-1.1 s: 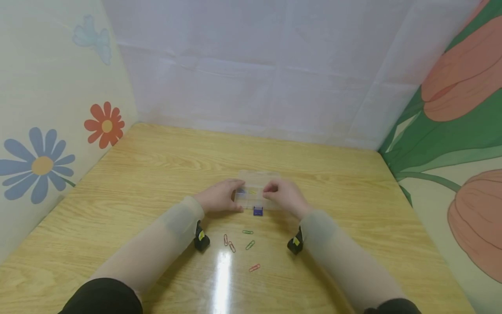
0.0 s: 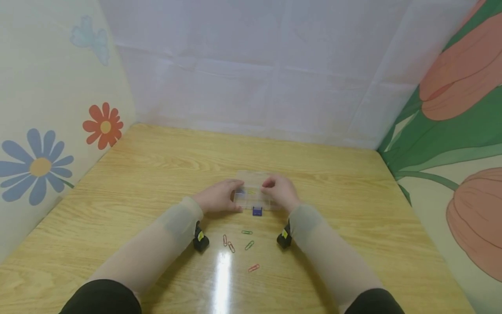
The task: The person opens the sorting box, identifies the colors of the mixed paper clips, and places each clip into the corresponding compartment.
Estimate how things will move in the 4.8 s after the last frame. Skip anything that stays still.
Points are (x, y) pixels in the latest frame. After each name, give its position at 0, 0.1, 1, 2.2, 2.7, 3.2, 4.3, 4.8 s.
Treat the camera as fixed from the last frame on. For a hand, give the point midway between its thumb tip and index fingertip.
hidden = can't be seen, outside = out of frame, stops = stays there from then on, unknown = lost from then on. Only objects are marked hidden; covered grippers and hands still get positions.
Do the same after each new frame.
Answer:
pink paper clip: (253, 268) (253, 268) (253, 268) (252, 270) (252, 270) (256, 241) (261, 191) hidden
right hand: (254, 188) (254, 188) (247, 202) (245, 272) (245, 272) (248, 236) (253, 190) (253, 189)

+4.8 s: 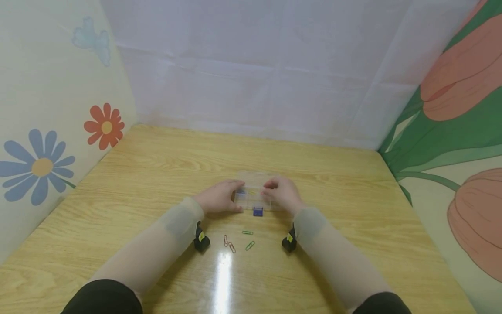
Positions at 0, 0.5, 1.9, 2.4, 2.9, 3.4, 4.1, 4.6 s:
green paper clip: (247, 233) (247, 233) (253, 225) (274, 188) (275, 191) hidden hidden (275, 195)
right hand: (254, 190) (247, 203) (243, 221) (266, 190) (267, 191) (265, 192) (250, 212) (241, 240)

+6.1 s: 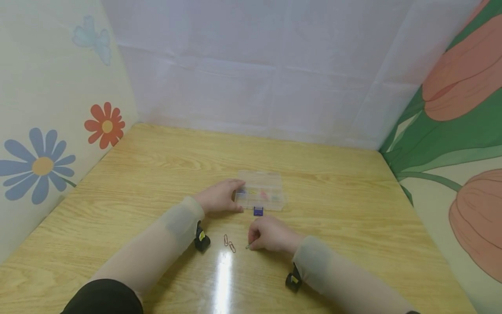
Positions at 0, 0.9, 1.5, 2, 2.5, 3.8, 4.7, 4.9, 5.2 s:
green paper clip: (249, 247) (271, 199) (275, 190) (275, 191) hidden hidden hidden hidden hidden
red paper clip: (232, 247) (232, 247) (232, 247) (232, 247) (232, 247) (231, 246) (239, 242) (242, 234) (251, 220)
right hand: (242, 247) (263, 197) (268, 191) (267, 191) (262, 192) (224, 248) (234, 242) (237, 235) (245, 222)

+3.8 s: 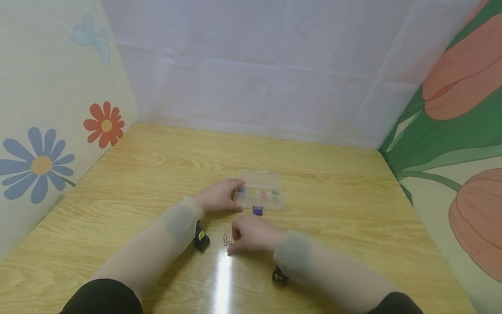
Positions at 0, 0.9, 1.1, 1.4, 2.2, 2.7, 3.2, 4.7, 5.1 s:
red paper clip: (231, 246) (238, 242) (241, 234) (250, 219) (268, 197) (263, 197) (263, 198) hidden hidden
right hand: (224, 247) (233, 241) (236, 234) (245, 222) (262, 199) (258, 200) (255, 200) (215, 240) (219, 241)

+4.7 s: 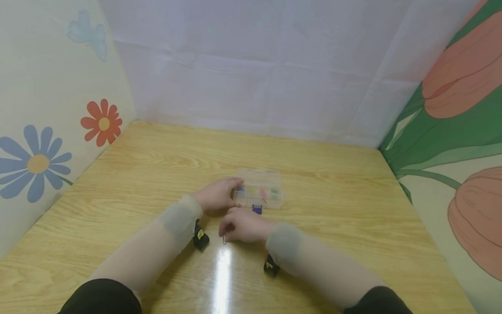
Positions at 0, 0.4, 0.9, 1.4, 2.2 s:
red paper clip: (224, 239) (225, 239) (242, 218) (258, 199) (263, 194)
right hand: (215, 239) (219, 240) (234, 221) (251, 200) (256, 196)

